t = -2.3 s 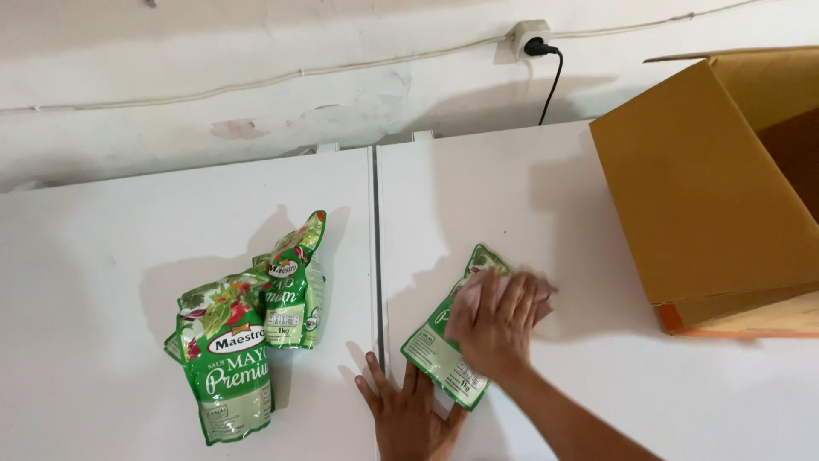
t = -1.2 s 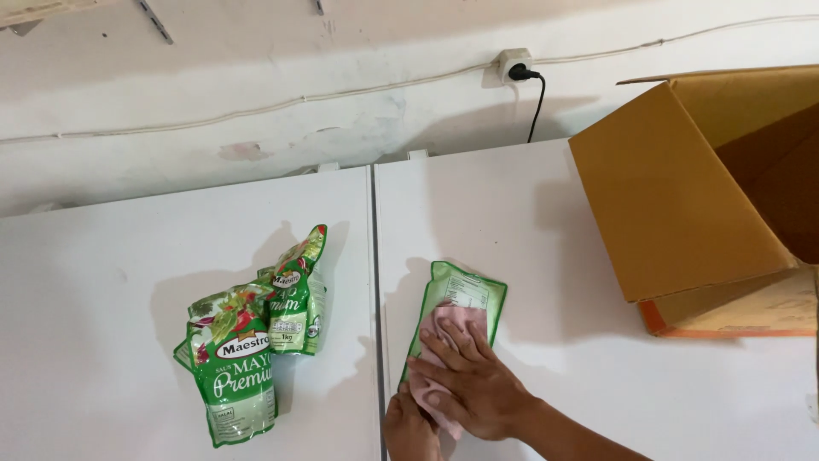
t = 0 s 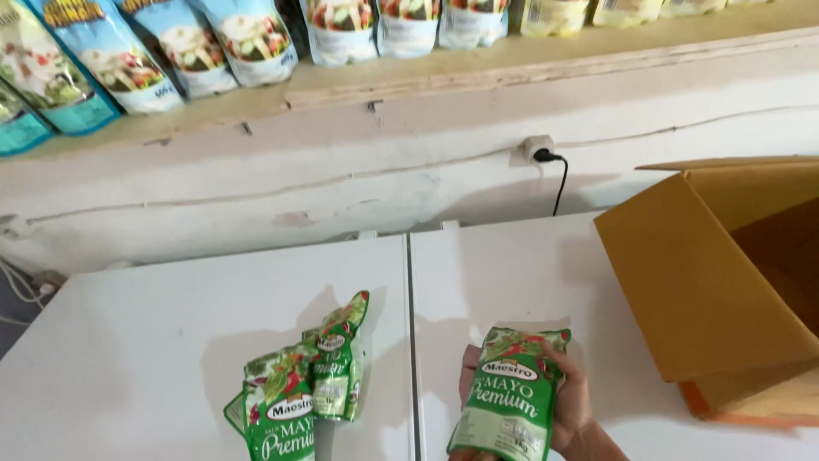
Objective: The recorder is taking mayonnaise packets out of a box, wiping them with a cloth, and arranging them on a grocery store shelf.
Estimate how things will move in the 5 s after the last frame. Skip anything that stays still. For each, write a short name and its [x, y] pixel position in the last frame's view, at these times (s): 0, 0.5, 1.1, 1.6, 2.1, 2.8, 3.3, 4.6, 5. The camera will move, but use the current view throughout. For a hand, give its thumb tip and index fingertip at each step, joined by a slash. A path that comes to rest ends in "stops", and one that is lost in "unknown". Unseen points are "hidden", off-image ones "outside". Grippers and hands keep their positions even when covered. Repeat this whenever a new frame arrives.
pink cloth: [470, 371] [400, 293] outside outside outside outside outside [353, 397] [430, 310]
green Maestro mayonnaise pouch: [509, 394] [461, 319] outside outside outside outside outside hidden hidden
green Maestro mayonnaise pouch: [282, 412] [282, 412] hidden hidden hidden hidden hidden [312, 408] [422, 397]
right hand: [553, 336]/[507, 346] [509, 232]/[438, 257] outside outside outside outside outside [342, 374]/[346, 346] [404, 318]/[411, 331]

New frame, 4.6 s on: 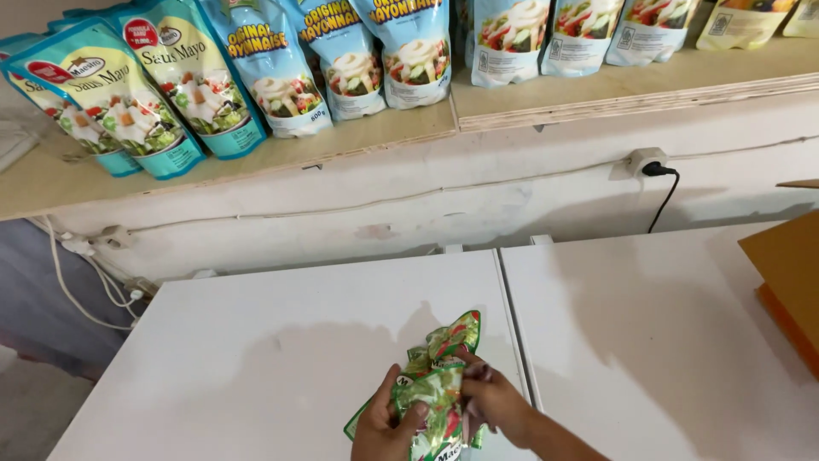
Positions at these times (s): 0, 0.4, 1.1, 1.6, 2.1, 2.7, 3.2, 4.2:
pink cloth: [471, 407] [569, 330] [629, 406] [636, 400] [603, 418] [659, 359] [626, 369] [654, 382]
green Maestro mayonnaise pouch: [431, 416] [559, 413] [592, 408] [595, 418] [594, 407] [605, 411] [615, 450] [632, 395]
left hand: [420, 398]/[392, 367] [492, 398]/[481, 392] [543, 414]/[547, 434] [547, 423]/[547, 440] [540, 421]/[541, 436] [548, 434]/[556, 449] [587, 365]/[579, 374] [574, 380]/[568, 388]
right hand: [462, 385]/[455, 357] [544, 337]/[547, 350] [599, 398]/[627, 342] [623, 384]/[636, 342] [589, 399]/[599, 354] [646, 357]/[652, 354] [616, 360]/[614, 368] [636, 384]/[634, 358]

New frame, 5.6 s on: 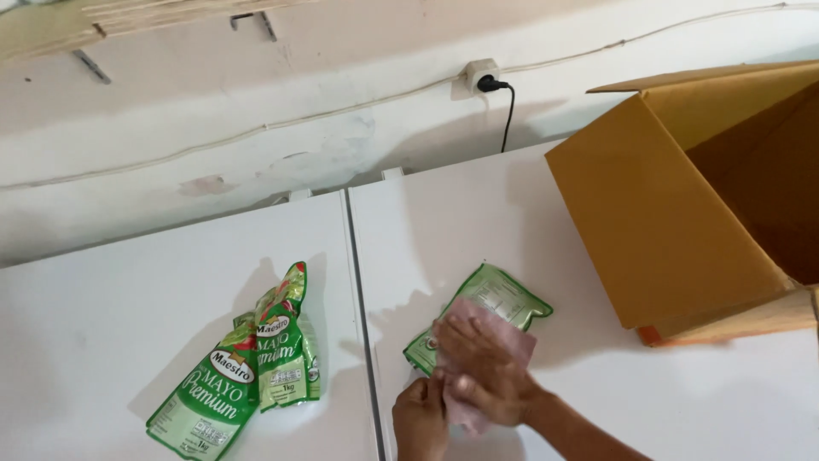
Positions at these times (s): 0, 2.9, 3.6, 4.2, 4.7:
pink cloth: [486, 352] outside outside outside outside
green Maestro mayonnaise pouch: [480, 323] outside hidden outside outside

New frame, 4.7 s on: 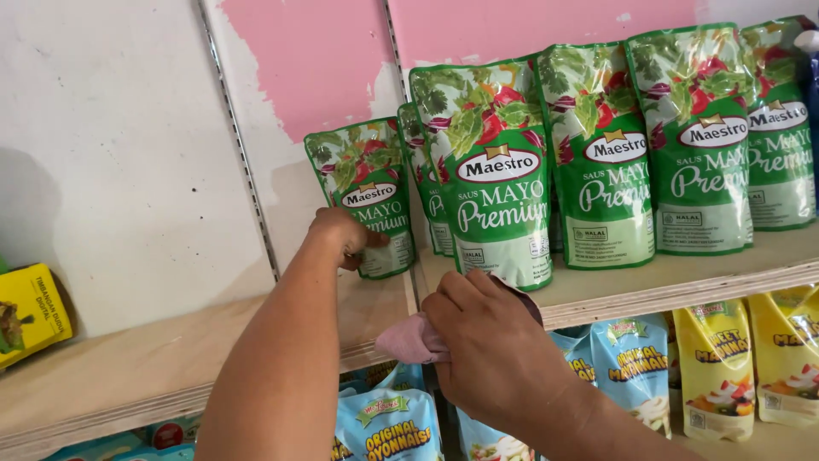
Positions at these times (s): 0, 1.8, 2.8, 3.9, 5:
pink cloth: [416, 338] outside outside outside outside
left hand: [390, 239]/[342, 231] outside unknown
right hand: [453, 349]/[439, 331] outside outside outside outside

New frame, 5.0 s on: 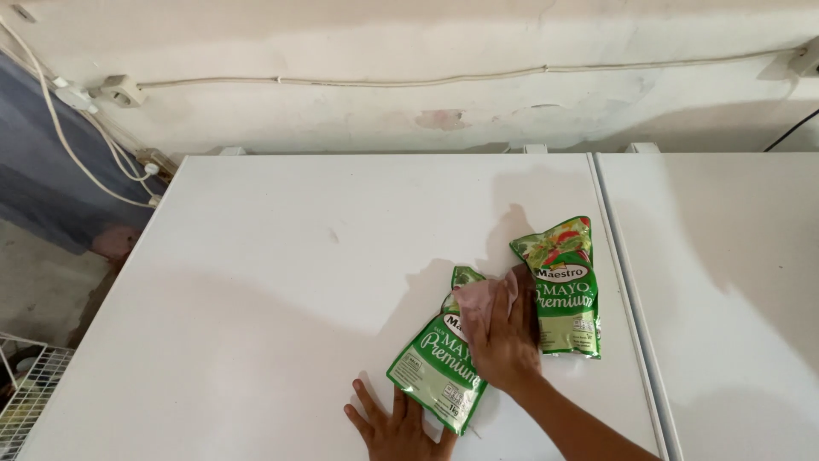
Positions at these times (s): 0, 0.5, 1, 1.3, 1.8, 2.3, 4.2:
pink cloth: [486, 301] [484, 296] [499, 330] [457, 308] [485, 293] [473, 311] outside
green Maestro mayonnaise pouch: [448, 352] [445, 352] [438, 347] [431, 339] [444, 358] [439, 364] [689, 35]
left hand: [454, 416]/[407, 371] [454, 415]/[406, 370] [451, 423]/[427, 412] [389, 376]/[395, 380] [394, 402]/[413, 409] [400, 400]/[424, 414] [767, 86]/[707, 9]
right hand: [456, 335]/[482, 296] [453, 318]/[470, 280] [484, 344]/[486, 312] [451, 362]/[434, 313] [441, 324]/[447, 291] [422, 313]/[440, 279] outside

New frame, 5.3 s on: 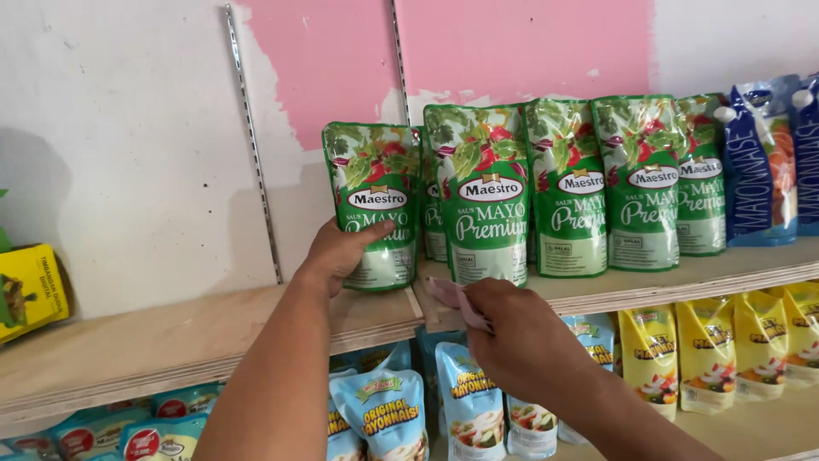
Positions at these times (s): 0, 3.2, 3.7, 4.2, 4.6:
pink cloth: [454, 300] outside outside outside outside
right hand: [476, 322]/[467, 310] outside outside outside outside

